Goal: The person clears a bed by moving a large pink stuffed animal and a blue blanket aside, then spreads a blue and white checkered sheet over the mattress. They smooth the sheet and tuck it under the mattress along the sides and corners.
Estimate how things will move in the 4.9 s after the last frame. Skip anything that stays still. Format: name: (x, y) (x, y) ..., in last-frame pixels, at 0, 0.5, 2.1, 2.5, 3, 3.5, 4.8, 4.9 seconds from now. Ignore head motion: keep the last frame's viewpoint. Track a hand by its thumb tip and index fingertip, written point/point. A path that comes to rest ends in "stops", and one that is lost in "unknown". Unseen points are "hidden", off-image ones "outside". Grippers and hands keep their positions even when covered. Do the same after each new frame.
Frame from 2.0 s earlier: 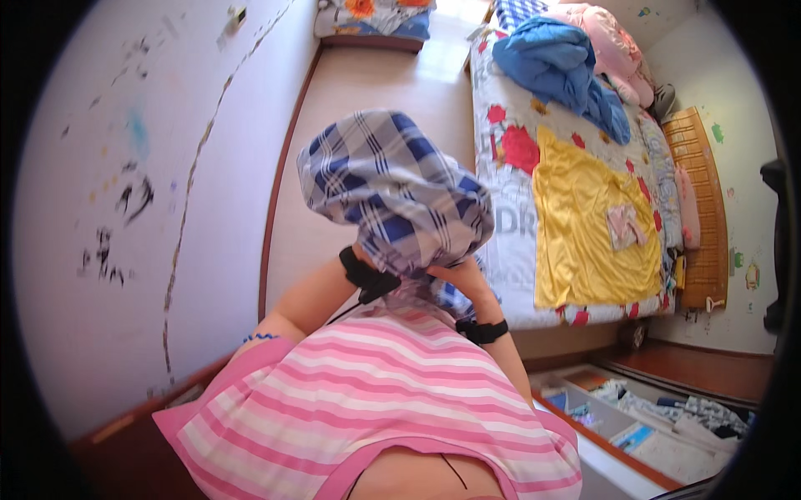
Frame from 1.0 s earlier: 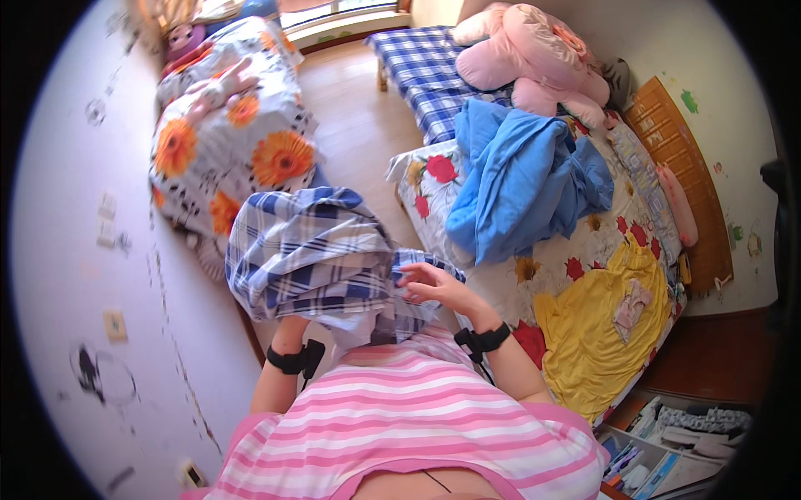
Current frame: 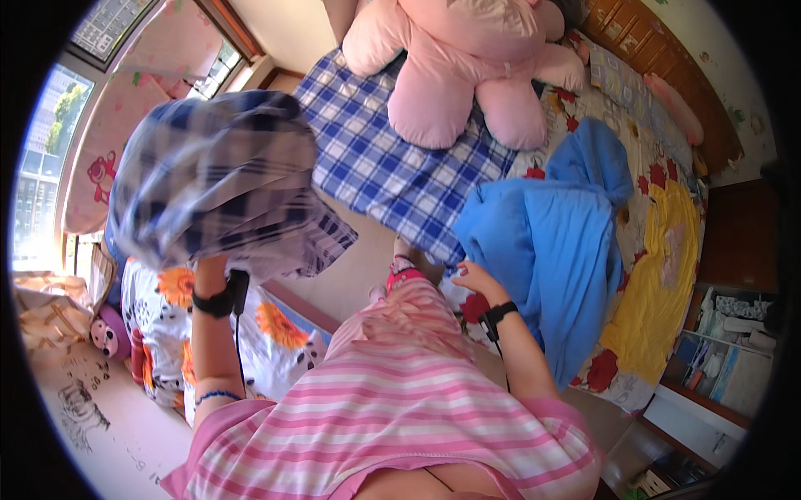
blue and white checkered sheet: (225, 185) (326, 126) stops
large pink stuffed animal: (463, 56) (463, 56) (713, 159) (667, 222) stops
blue blanket: (551, 250) (551, 250) (551, 250) (551, 250) (554, 250) (558, 237) (599, 138) (599, 138)
left hand: (227, 217)/(214, 196) (318, 215)/(319, 213) (702, 142)/(707, 164) (462, 150)/(457, 154) (360, 160)/(361, 141) (370, 117)/(371, 116) (447, 93)/(429, 81) (448, 92)/(430, 81)
right hand: (450, 281)/(458, 267) (457, 78)/(471, 78) unknown

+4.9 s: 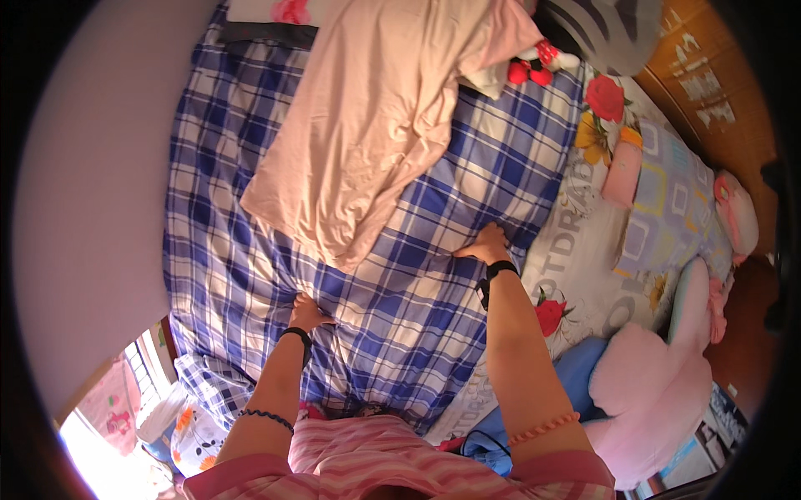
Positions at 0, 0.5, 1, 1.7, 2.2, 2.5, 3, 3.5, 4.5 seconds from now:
peach cloth: (369, 125) (369, 125) (393, 58) (360, 284) (560, 362) (654, 404) (608, 245) (615, 246) (682, 300)
floral pillow: (282, 12) (282, 12) outside (280, 199) (656, 170) (752, 283) (701, 309) stops
gray and white plush cushion: (601, 31) (601, 31) (601, 31) (601, 31) (601, 31) (601, 31) (601, 31) (501, 28) (368, 207)
small Minnie Mouse doll: (538, 62) (538, 62) (538, 62) (538, 62) (538, 62) (538, 62) (538, 62) (538, 62) (652, 176)
left hand: (334, 324)/(305, 296) (327, 74)/(311, 71) (353, 15)/(358, 12) (265, 316)/(267, 294) (489, 424)/(498, 341) (721, 389)/(731, 360) (459, 53)/(444, 75) (371, 72)/(383, 72) (317, 230)/(322, 223)
right hand: (456, 257)/(490, 229) (452, 259)/(487, 233) (446, 262)/(479, 240) (463, 245)/(437, 241) (651, 354)/(643, 333) (675, 424)/(676, 410) (562, 294)/(596, 274) (625, 249)/(623, 252) (649, 199)/(650, 187)

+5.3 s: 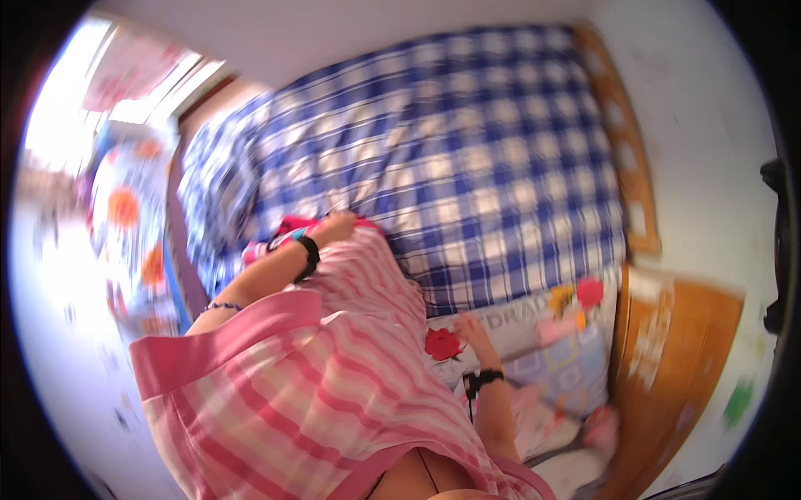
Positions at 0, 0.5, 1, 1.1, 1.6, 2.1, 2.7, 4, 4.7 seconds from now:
blue and white checkered sheet: (219, 194) (219, 194) (214, 188) (212, 200) (258, 230) (306, 238) (307, 229) (280, 210) (252, 163)
left hand: (355, 230)/(356, 224) (266, 259)/(261, 263) (226, 212)/(223, 215) (244, 217)/(241, 217) (258, 267)/(252, 258) (266, 251)/(259, 247) (256, 244)/(259, 248) (196, 253)/(197, 249) (121, 176)/(125, 167)
right hand: (460, 322)/(457, 316) (459, 319)/(455, 321) (402, 294)/(400, 297) (347, 247)/(351, 248) (342, 175)/(348, 173) (436, 295)/(463, 287) (503, 193)/(496, 197) (488, 294)/(496, 283) (555, 77)/(599, 75)

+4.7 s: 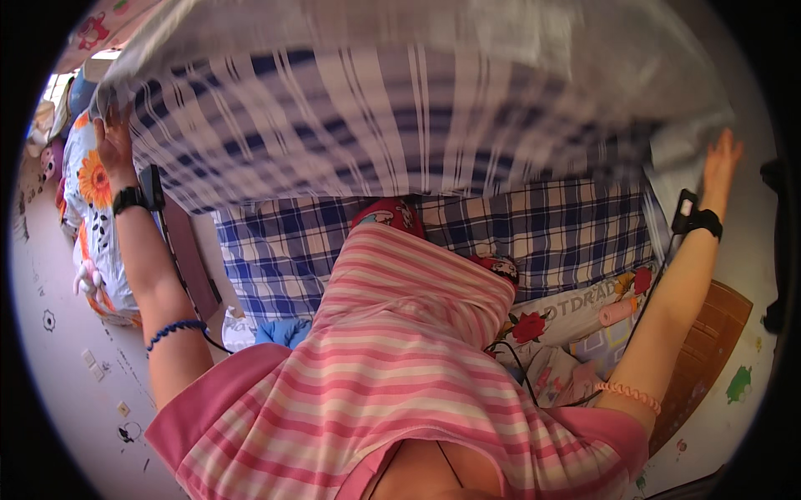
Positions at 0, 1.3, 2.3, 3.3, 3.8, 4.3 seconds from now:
blue and white checkered sheet: (400, 106) (391, 99) (578, 248) (511, 342) (552, 375) hidden
left hand: (102, 129)/(109, 114) (311, 102)/(321, 94) (348, 316)/(355, 296) (275, 385)/(274, 368) (113, 283)/(111, 278) (72, 408)/(66, 396)
right hand: (718, 139)/(731, 143) (421, 255)/(415, 253) (629, 322)/(626, 300) (666, 427)/(669, 417) (775, 240)/(777, 235) unknown

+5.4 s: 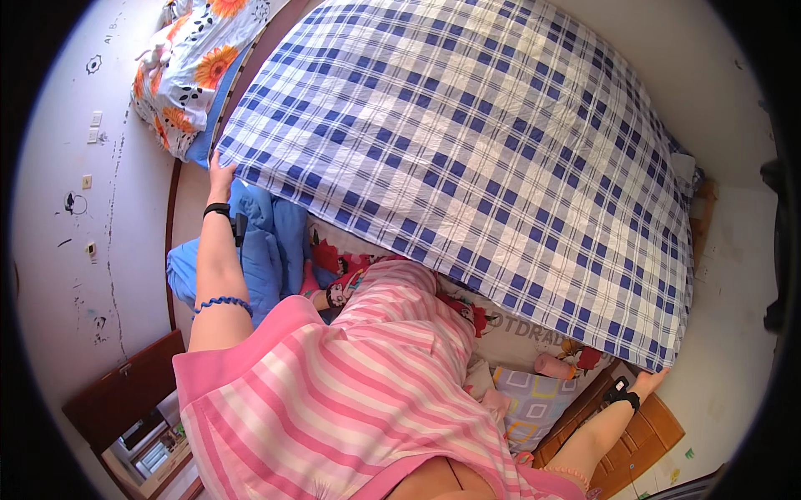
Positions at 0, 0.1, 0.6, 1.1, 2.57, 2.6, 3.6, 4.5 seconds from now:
blue and white checkered sheet: (463, 162) (460, 159) (483, 142) (478, 159) (393, 139) (387, 138) (421, 154) (428, 149)
blue blanket: (257, 250) (257, 250) (257, 250) (206, 270) (229, 247) stops
left hand: (235, 164)/(222, 150) (236, 164)/(221, 149) (265, 192)/(241, 177) (212, 305)/(204, 301) (238, 138)/(231, 132) (238, 137)/(230, 129) (245, 151)/(223, 147) (248, 126)/(236, 119)
right hand: (670, 366)/(667, 361) (675, 366)/(671, 360) (695, 358)/(691, 351) (698, 356)/(694, 350) (581, 316)/(595, 317) (584, 315)/(600, 318) (539, 286)/(560, 290) (560, 266)/(577, 260)

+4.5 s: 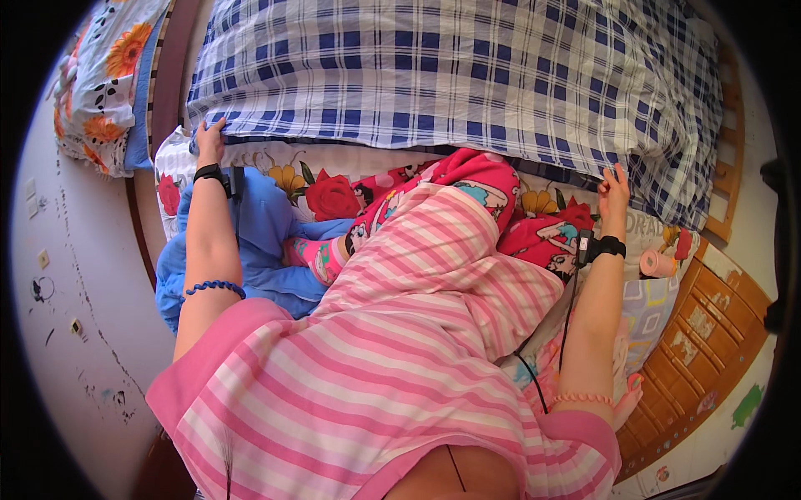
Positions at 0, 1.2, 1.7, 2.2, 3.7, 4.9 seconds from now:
blue and white checkered sheet: (451, 75) (463, 84) (464, 87) (460, 65) (603, 108) (625, 127)
left hand: (224, 118)/(207, 118) (340, 157)/(346, 139) (351, 146)/(349, 133) (367, 159)/(356, 143) (569, 157)/(567, 131) (597, 195)/(592, 174)
right hand: (607, 168)/(616, 161) (510, 175)/(506, 167) (503, 170)/(496, 160) (503, 182)/(493, 160) (589, 304)/(585, 301) (664, 235)/(678, 229)

